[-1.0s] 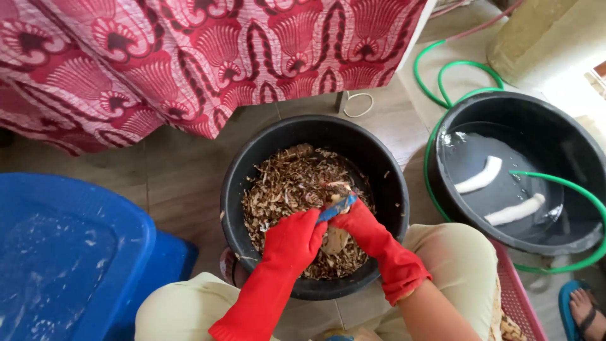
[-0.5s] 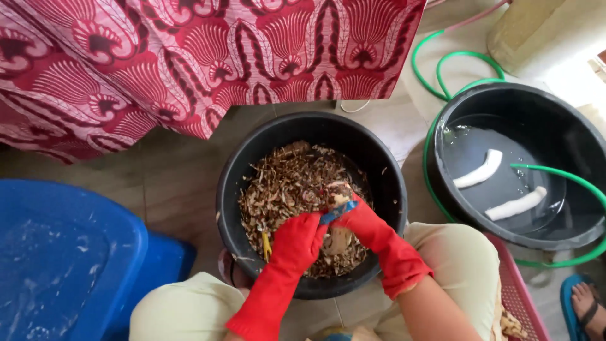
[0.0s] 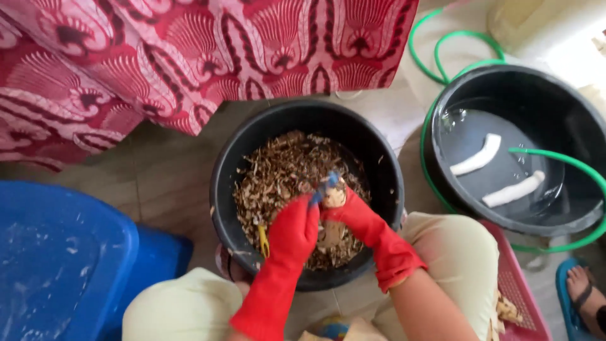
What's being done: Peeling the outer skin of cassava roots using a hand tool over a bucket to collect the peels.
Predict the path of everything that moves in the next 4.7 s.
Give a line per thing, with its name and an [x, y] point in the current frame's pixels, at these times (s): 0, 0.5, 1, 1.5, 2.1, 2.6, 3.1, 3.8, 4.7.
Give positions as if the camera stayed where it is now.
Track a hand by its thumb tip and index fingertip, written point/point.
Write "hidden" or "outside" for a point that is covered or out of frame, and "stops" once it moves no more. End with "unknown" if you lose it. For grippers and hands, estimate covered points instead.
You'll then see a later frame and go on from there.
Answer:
blue hand peeler: [317, 197] [299, 183] [328, 201] [299, 193] [297, 214] [301, 196] [312, 204] [318, 193] [298, 230]
partly peeled cassava root: [333, 214] [332, 214] [334, 215] [330, 212] [328, 209] [330, 210] [333, 216] [341, 207] [336, 189]
left hand: [316, 198]/[310, 194] [301, 193]/[296, 173] [328, 206]/[323, 179] [299, 202]/[297, 195] [294, 195]/[307, 199] [307, 201]/[303, 189] [312, 205]/[315, 198] [321, 195]/[326, 191] [298, 222]/[299, 217]
right hand: [311, 213]/[315, 182] [315, 221]/[320, 189] [314, 220]/[319, 190] [313, 226]/[318, 194] [309, 225]/[313, 193] [313, 226]/[315, 200] [320, 234]/[314, 217] [327, 225]/[324, 214] [318, 205]/[321, 189]

